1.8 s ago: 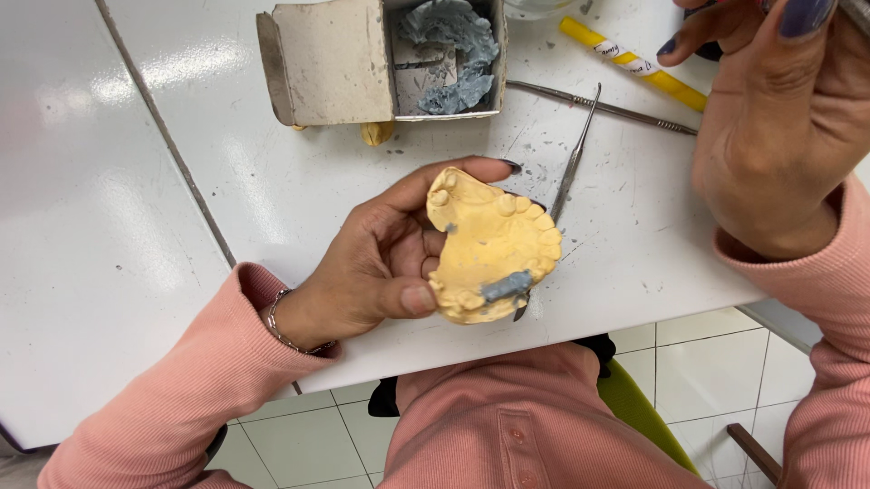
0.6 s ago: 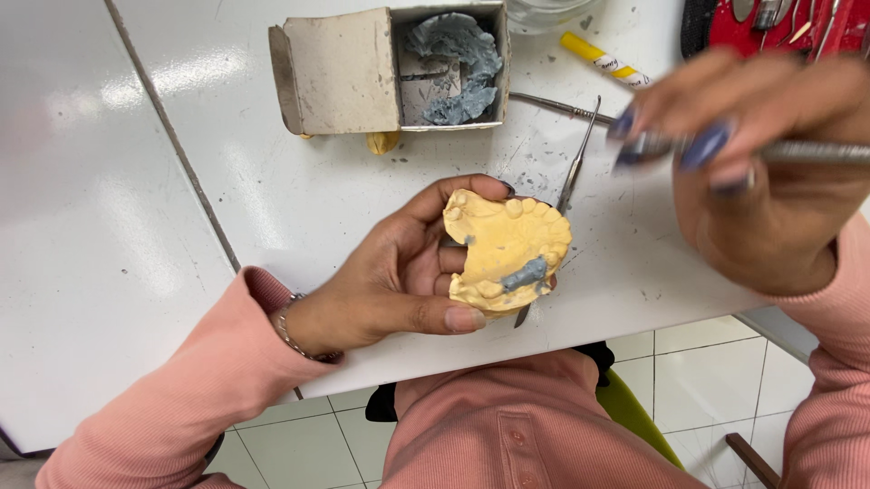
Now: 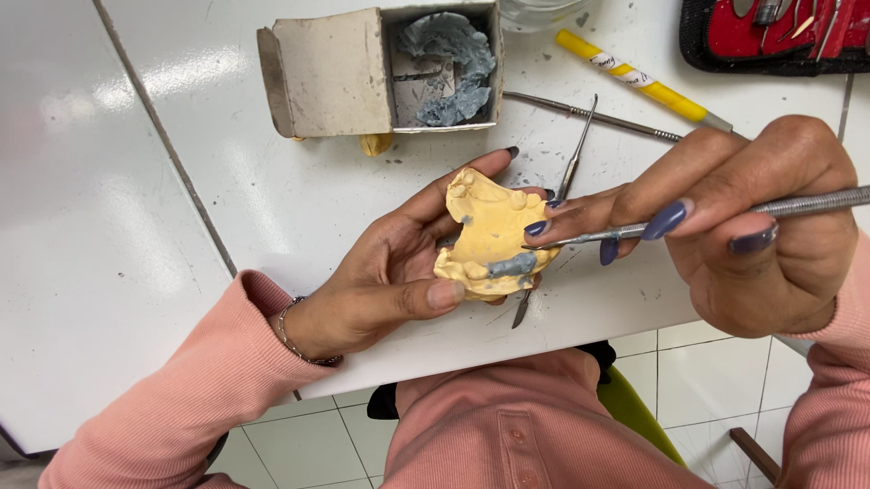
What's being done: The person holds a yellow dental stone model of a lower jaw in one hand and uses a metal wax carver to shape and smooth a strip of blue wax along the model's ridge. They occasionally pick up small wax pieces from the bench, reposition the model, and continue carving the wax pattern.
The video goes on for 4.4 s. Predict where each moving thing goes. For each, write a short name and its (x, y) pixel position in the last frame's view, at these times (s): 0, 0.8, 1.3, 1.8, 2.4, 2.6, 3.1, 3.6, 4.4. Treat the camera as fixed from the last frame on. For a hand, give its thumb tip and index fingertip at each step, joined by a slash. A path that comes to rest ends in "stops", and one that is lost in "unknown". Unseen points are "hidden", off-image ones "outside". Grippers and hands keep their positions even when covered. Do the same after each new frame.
yellow dental stone model: (496, 235) (487, 251) (488, 257) (489, 259) (490, 262) (490, 261) (492, 257) stops
metal wax carver: (720, 217) (721, 257) (715, 247) (714, 249) (717, 252) (717, 249) (801, 82) (856, 25) (807, 23)
left hand: (459, 291)/(496, 158) (444, 310)/(498, 170) (448, 323)/(501, 175) (450, 328)/(502, 177) (451, 331)/(501, 176) (453, 331)/(502, 176) (458, 348)/(484, 165) (459, 337)/(489, 158) (459, 331)/(494, 165)
right hand: (750, 221)/(682, 208) (734, 275)/(649, 273) (726, 259)/(657, 262) (720, 266)/(656, 256) (725, 265)/(661, 257) (726, 260)/(660, 256) (835, 117)/(750, 114) (793, 83)/(722, 77) (752, 67)/(688, 63)

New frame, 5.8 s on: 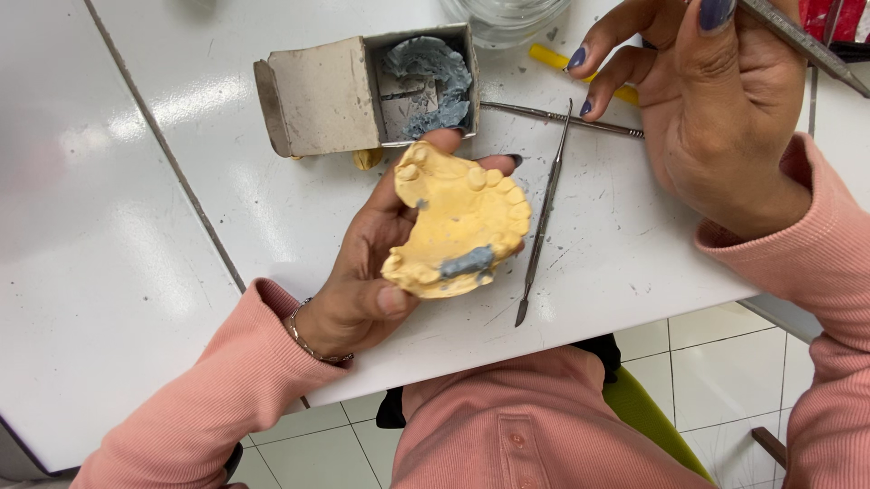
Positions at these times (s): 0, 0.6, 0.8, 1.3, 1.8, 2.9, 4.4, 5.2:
yellow dental stone model: (457, 221) (438, 241) (443, 236) (442, 234) (472, 243) (475, 237) (470, 218) (469, 222)
metal wax carver: (764, 14) (636, 92) (637, 97) (721, 118) (775, 40) (732, 221) (714, 226) (712, 230)
small blue wax lump: hidden (511, 221) (516, 221) (527, 231) hidden hidden hidden hidden
left hand: (408, 299)/(452, 134) (372, 315)/(436, 145) (384, 309)/(439, 143) (389, 308)/(437, 142) (433, 320)/(463, 158) (458, 327)/(438, 138) (460, 310)/(434, 135) (457, 314)/(434, 136)
right hand: (715, 45)/(648, 44) (568, 152)/(558, 169) (562, 159)/(556, 169) (663, 144)/(625, 150) (716, 82)/(691, 68) (735, 230)/(688, 208) (692, 234)/(652, 235) (695, 242)/(657, 225)

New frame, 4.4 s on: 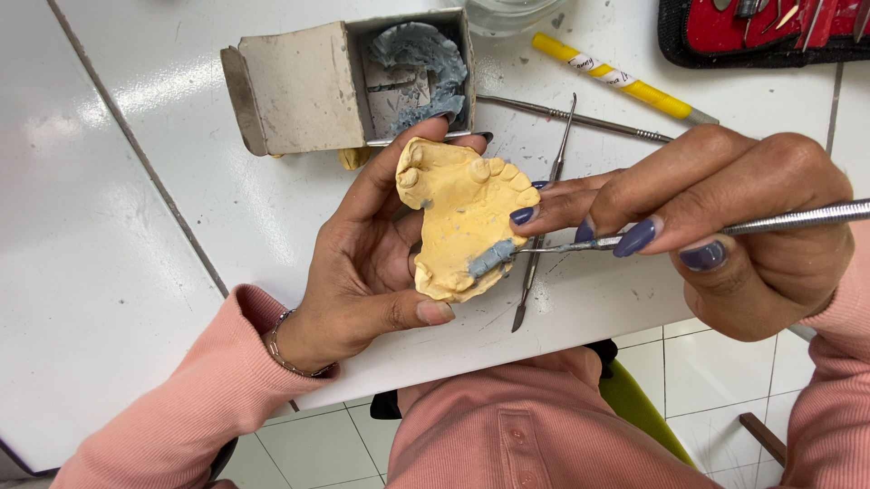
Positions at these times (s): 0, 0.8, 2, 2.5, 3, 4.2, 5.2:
yellow dental stone model: (464, 217) (462, 221) (465, 231) (465, 231) (467, 231) (470, 245) (451, 231)
metal wax carver: (714, 230) (712, 234) (701, 216) (701, 219) (703, 210) (784, 22) (759, 18)
left hand: (452, 313)/(427, 131) (450, 317)/(427, 133) (420, 298)/(450, 154) (418, 295)/(452, 153) (421, 291)/(453, 153) (400, 279)/(480, 175) (379, 294)/(443, 146)
right hand: (692, 237)/(650, 238) (694, 246)/(655, 228) (685, 235)/(647, 216) (676, 238)/(641, 217) (678, 225)/(645, 204) (715, 80)/(671, 56) (725, 58)/(655, 45)

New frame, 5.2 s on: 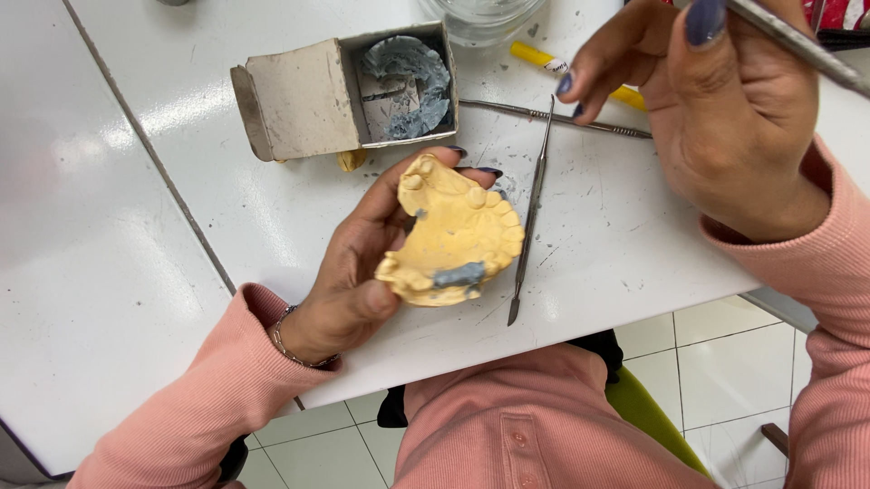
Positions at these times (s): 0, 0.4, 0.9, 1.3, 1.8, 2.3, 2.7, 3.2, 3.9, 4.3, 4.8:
yellow dental stone model: (454, 232) (413, 234) (421, 232) (426, 227) (467, 225) (473, 216) (467, 219) (468, 227) stops
metal wax carver: (748, 11) (612, 71) (611, 76) (687, 116) (799, 6) (762, 7) (700, 164) (705, 180) stops
left hand: (385, 294)/(445, 150) (325, 295)/(419, 153) (341, 293)/(422, 149) (347, 287)/(423, 146) (416, 288)/(448, 145) (427, 274)/(457, 139) (422, 280)/(457, 141) (425, 293)/(453, 148) stops
right hand: (717, 51)/(647, 42) (567, 107)/(548, 135) (556, 126)/(542, 153) (556, 173)/(550, 173) (680, 33)/(663, 22) (664, 53)/(645, 36) (687, 175)/(641, 189) (690, 202)/(640, 203) (678, 207)/(638, 203) (679, 205)/(637, 201) (679, 207)/(632, 207)

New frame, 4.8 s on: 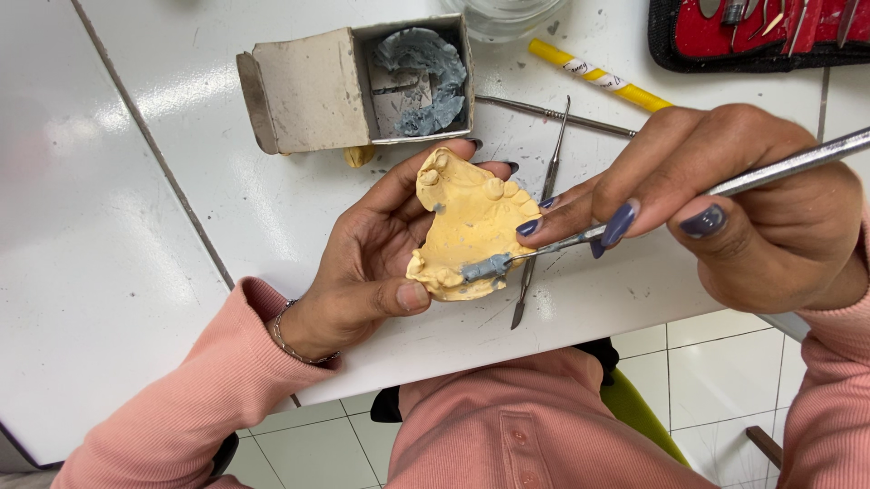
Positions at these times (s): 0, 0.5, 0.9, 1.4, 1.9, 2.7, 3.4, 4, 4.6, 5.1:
yellow dental stone model: (472, 225) (474, 225) (472, 225) (473, 224) (467, 214) (481, 227) (470, 235) (456, 219) (460, 213) (472, 221)
metal wax carver: (714, 192) (714, 194) (716, 186) (716, 194) (709, 205) (735, 110) (708, 158) (780, 22) (830, 10) (762, 10)
left hand: (426, 294)/(459, 145) (429, 289)/(461, 141) (424, 289)/(460, 143) (424, 288)/(459, 143) (412, 260)/(463, 145) (455, 306)/(445, 144) (420, 294)/(472, 153) (435, 311)/(444, 116) (444, 303)/(442, 104) (427, 296)/(476, 137)
right hand: (687, 214)/(638, 212) (687, 212)/(642, 206) (688, 210)/(646, 204) (686, 213)/(641, 206) (693, 222)/(655, 202) (746, 137)/(688, 99) (724, 168)/(673, 118) (789, 81)/(724, 51) (757, 42)/(706, 14) (722, 50)/(674, 27)

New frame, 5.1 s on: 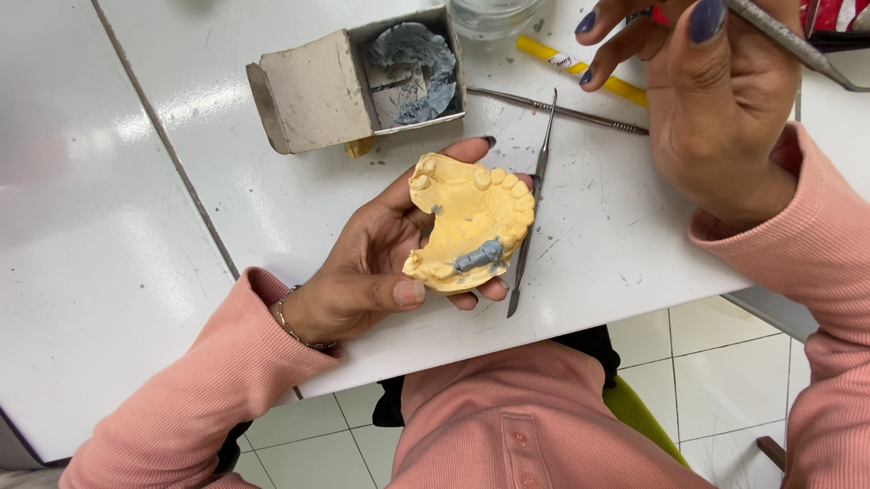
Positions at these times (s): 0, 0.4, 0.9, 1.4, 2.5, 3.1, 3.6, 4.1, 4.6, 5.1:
yellow dental stone model: (470, 223) (472, 224) (470, 229) (437, 218) (417, 200) (471, 221) (474, 222) (482, 227) stops
metal wax carver: (748, 14) (723, 5) (734, 4) (751, 18) (749, 34) outside (719, 218) (720, 232) (722, 231) (724, 240)
left hand: (426, 296)/(474, 142) (421, 287)/(480, 156) (419, 283)/(484, 164) (346, 259)/(464, 152) (336, 240)/(450, 138) (407, 253)/(486, 162) (409, 256)/(486, 163) (413, 265)/(488, 167) stops
right hand: (711, 53)/(663, 32) (695, 49)/(650, 12) (702, 48)/(648, 29) (733, 46)/(681, 35) (703, 61)/(660, 87) (722, 62)/(710, 52) (715, 218)/(691, 197) (717, 233)/(702, 214) (718, 231)/(707, 211) (725, 239)/(710, 222)

